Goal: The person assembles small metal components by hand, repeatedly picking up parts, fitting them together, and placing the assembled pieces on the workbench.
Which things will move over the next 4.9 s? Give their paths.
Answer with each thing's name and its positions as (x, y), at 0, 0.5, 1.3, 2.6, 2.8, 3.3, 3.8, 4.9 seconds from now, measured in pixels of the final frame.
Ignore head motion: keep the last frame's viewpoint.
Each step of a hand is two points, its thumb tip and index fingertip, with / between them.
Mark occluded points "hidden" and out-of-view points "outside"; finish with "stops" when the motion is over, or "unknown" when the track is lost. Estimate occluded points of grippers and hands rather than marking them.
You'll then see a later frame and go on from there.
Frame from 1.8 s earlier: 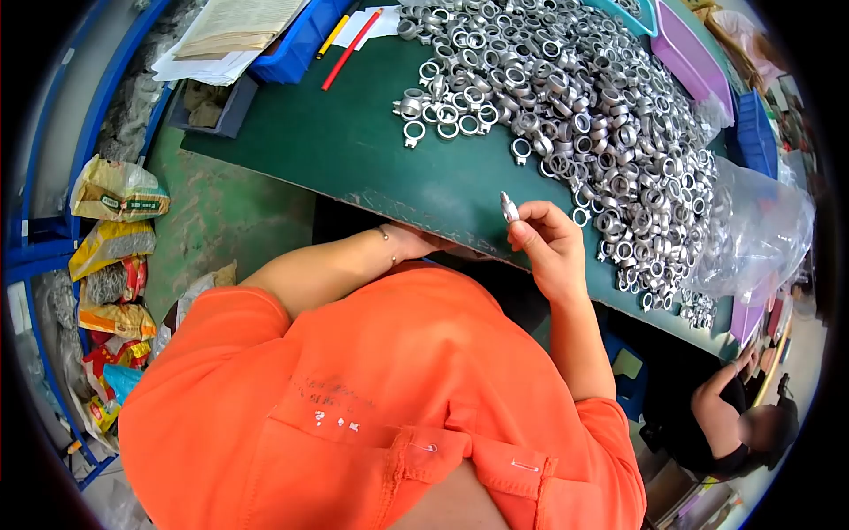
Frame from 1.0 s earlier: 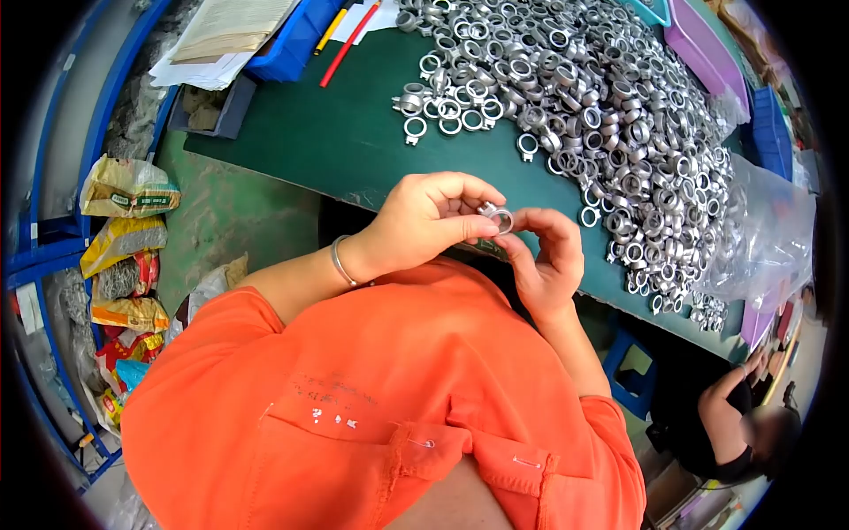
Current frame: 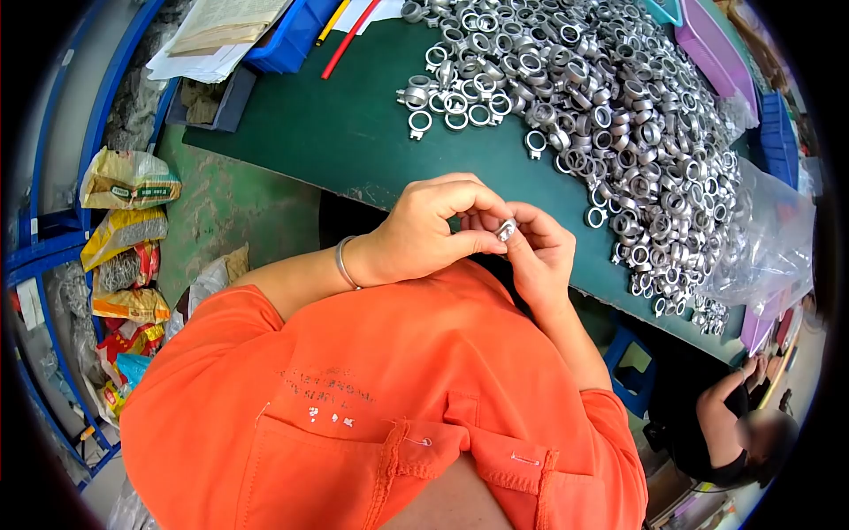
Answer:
silver metal ring clamp: (505, 229) (501, 225) (489, 194) hidden hidden hidden hidden hidden
silver metal ring clamp: (536, 140) (536, 140) (533, 137) (509, 165) hidden hidden hidden hidden
bunch of silver metal ring clamps: (456, 103) (456, 103) (456, 103) (431, 90) (453, 117) (510, 166) (494, 138) (494, 138)
silver metal ring clamp: hidden hidden hidden hidden hidden hidden (534, 186) (517, 212)
left hand: (495, 240)/(506, 217) (495, 234)/(499, 218) (484, 209)/(488, 156) (443, 154)/(407, 75) (466, 175)/(456, 91) (494, 206)/(503, 135) (495, 194)/(504, 177) (500, 216)/(499, 206)
right hand: (501, 225)/(495, 209) (497, 222)/(482, 213) (535, 160)/(533, 140) (473, 91)/(454, 59) (464, 150)/(453, 110) (578, 146)/(575, 123) (532, 199)/(546, 171) (533, 216)/(530, 193)

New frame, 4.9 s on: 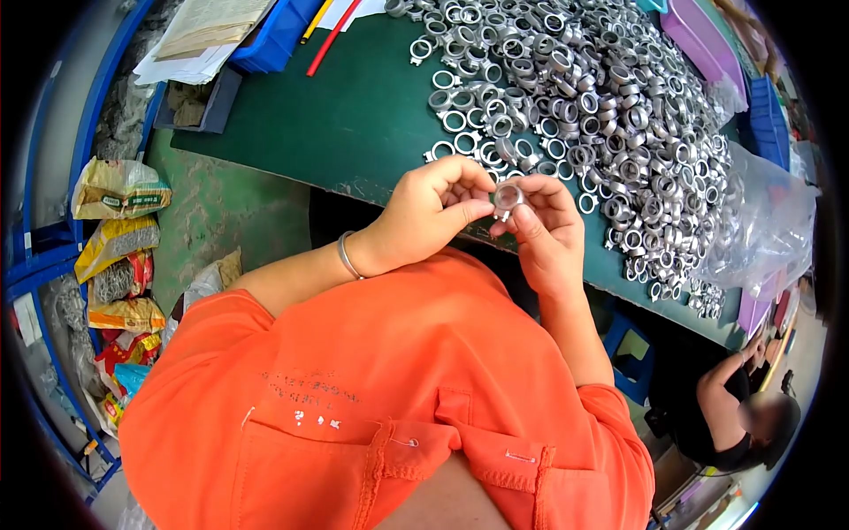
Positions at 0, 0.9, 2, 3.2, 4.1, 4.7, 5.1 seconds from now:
silver metal ring clamp: (507, 199) (503, 147) hidden hidden hidden hidden hidden
silver metal ring clamp: hidden (505, 183) (503, 195) (455, 205) (451, 192) (390, 245) hidden
silver metal ring clamp: hidden hidden hidden (495, 179) (496, 184) (411, 243) hidden
silver metal ring clamp: hidden hidden hidden hidden hidden (519, 189) (518, 219)
left hand: (490, 204)/(488, 194) (485, 192)/(490, 194) (491, 212)/(492, 202) (477, 171)/(486, 187) (488, 200)/(489, 194) (416, 218)/(430, 233) (469, 169)/(498, 172)
right hand: (523, 203)/(519, 180) (518, 188)/(525, 173) (522, 188)/(498, 182) (487, 197)/(521, 165) (492, 198)/(498, 176) (523, 202)/(526, 190) (505, 233)/(530, 210)

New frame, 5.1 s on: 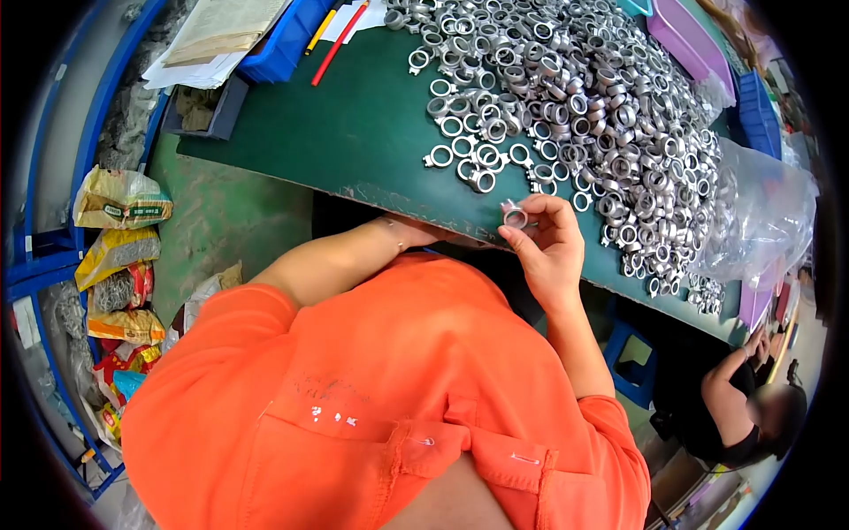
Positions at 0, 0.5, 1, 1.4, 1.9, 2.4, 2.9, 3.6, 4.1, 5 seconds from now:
silver metal ring clamp: (515, 216) (508, 211) (488, 200) (482, 192) (474, 193) (457, 186) (452, 199) (445, 216) (447, 185) hidden
silver metal ring clamp: hidden hidden hidden hidden (505, 188) (489, 198) (489, 194) (453, 212) (450, 181) (451, 207)
silver metal ring clamp: hidden hidden hidden hidden hidden hidden (511, 144) (512, 144) (488, 177) hidden
left hand: (466, 170)/(494, 173) (415, 258)/(420, 256) (478, 211)/(485, 194) (466, 198)/(475, 182) (467, 183)/(481, 174) (469, 194)/(478, 186) (479, 205)/(479, 195) (466, 182)/(473, 195) (481, 187)/(482, 188) (472, 181)/(473, 188)
right hand: (503, 230)/(526, 206) (492, 227)/(529, 197) (503, 222)/(500, 213) (487, 190)/(485, 169) (508, 200)/(512, 188) (496, 212)/(492, 203) (490, 213)/(495, 207) (508, 168)/(510, 155) (490, 200)/(497, 191) (513, 171)/(515, 155)

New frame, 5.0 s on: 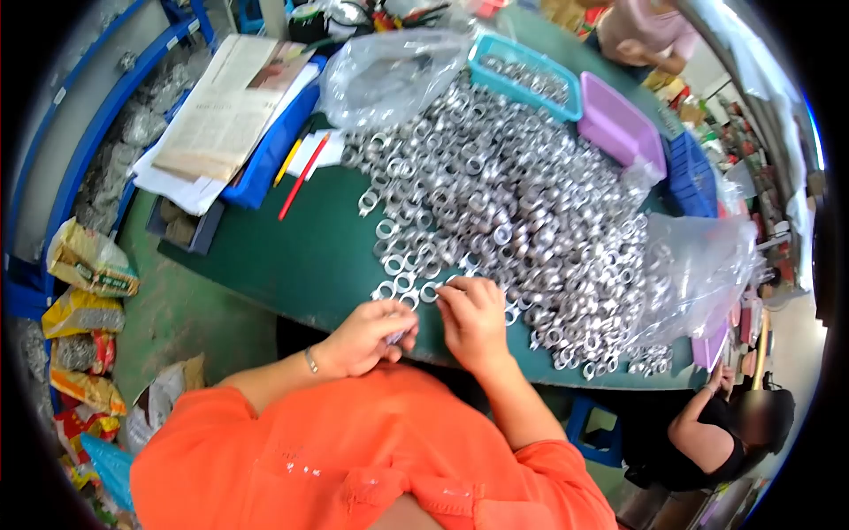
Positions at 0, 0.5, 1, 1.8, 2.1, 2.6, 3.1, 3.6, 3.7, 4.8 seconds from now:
silver metal ring clamp: (394, 337) (395, 328) (443, 353) hidden hidden hidden hidden hidden hidden hidden
silver metal ring clamp: hidden hidden hidden hidden (510, 133) (520, 151) (441, 250) (426, 273) (425, 274) (420, 286)
left hand: (409, 315)/(411, 320) (410, 309)/(415, 314) (467, 377)/(474, 372) (627, 510)/(614, 509) (623, 506)/(612, 505) (618, 497)/(609, 497) (595, 497)/(604, 494) (595, 498)/(599, 494) (596, 497)/(599, 495) (589, 507)/(589, 510)
right hand: (443, 303)/(444, 292) (445, 304)/(451, 295) (444, 298)/(453, 296) (518, 152)/(526, 148) (506, 139)/(513, 142) (516, 155)/(519, 154) (435, 261)/(440, 237) (418, 290)/(423, 263) (418, 289)/(422, 264) (414, 300)/(417, 273)

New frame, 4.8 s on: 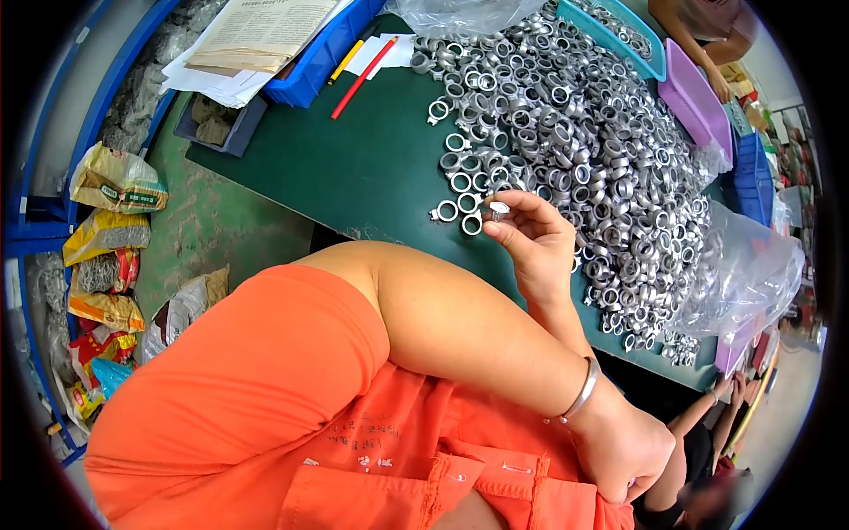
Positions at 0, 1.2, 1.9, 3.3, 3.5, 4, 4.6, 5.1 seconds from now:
silver metal ring clamp: (496, 211) (491, 216) (612, 121) hidden hidden hidden hidden hidden
silver metal ring clamp: (516, 227) (516, 227) (516, 227) (516, 227) (512, 232) (501, 245) (496, 228) (497, 247)
left hand: (616, 495)/(613, 498) outside outside (564, 527)/(587, 524) (529, 274)/(533, 281) (491, 253)/(497, 254) (489, 251)/(490, 244) (482, 271)/(487, 266)
right hand: (487, 226)/(496, 195) (481, 232)/(488, 202) (610, 128)/(617, 112) (537, 252)/(539, 245) (511, 239)/(520, 235) (505, 267)/(514, 257) outside (664, 490)/(644, 485)

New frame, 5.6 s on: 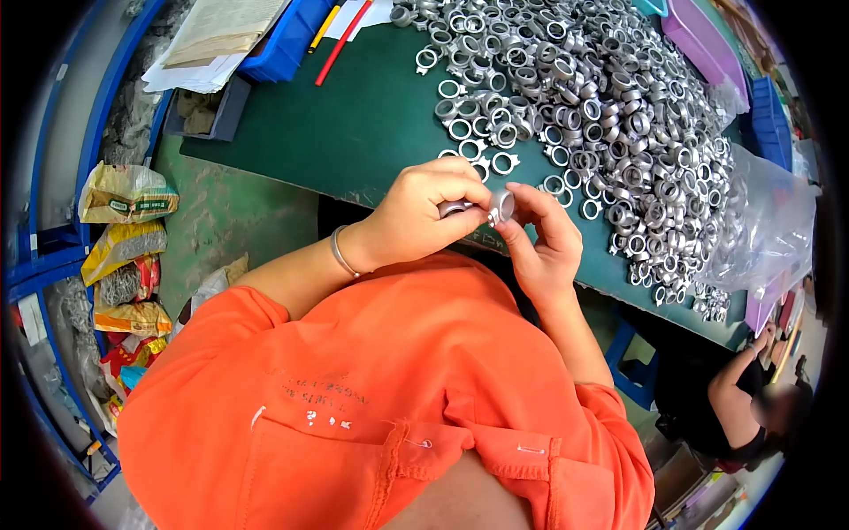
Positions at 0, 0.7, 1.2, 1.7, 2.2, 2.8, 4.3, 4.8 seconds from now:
silver metal ring clamp: (451, 208) (435, 230) (405, 264) hidden hidden hidden hidden hidden
silver metal ring clamp: (459, 205) (444, 224) (415, 263) hidden hidden hidden hidden hidden
silver metal ring clamp: (501, 207) (499, 209) (428, 262) hidden hidden hidden hidden hidden
silver metal ring clamp: (503, 163) (503, 163) (503, 165) (513, 215) (491, 215) (477, 205) (452, 204) (464, 224)
silver metal ring clamp: (479, 171) (479, 171) (479, 171) (479, 171) (479, 171) (506, 181) (499, 203) (486, 208)
left hand: (477, 213)/(488, 206) (467, 185)/(486, 195) (435, 248)/(444, 254) (459, 197)/(476, 205) (485, 227)/(487, 224) (465, 222)/(467, 207) (490, 219)/(483, 198) (486, 197)/(501, 190)
right hand: (495, 218)/(508, 188) (499, 230)/(507, 226) (500, 181)/(507, 174) (509, 232)/(524, 226) (496, 238)/(501, 243) (500, 195)/(509, 185) (493, 222)/(508, 190) (511, 240)/(509, 226)

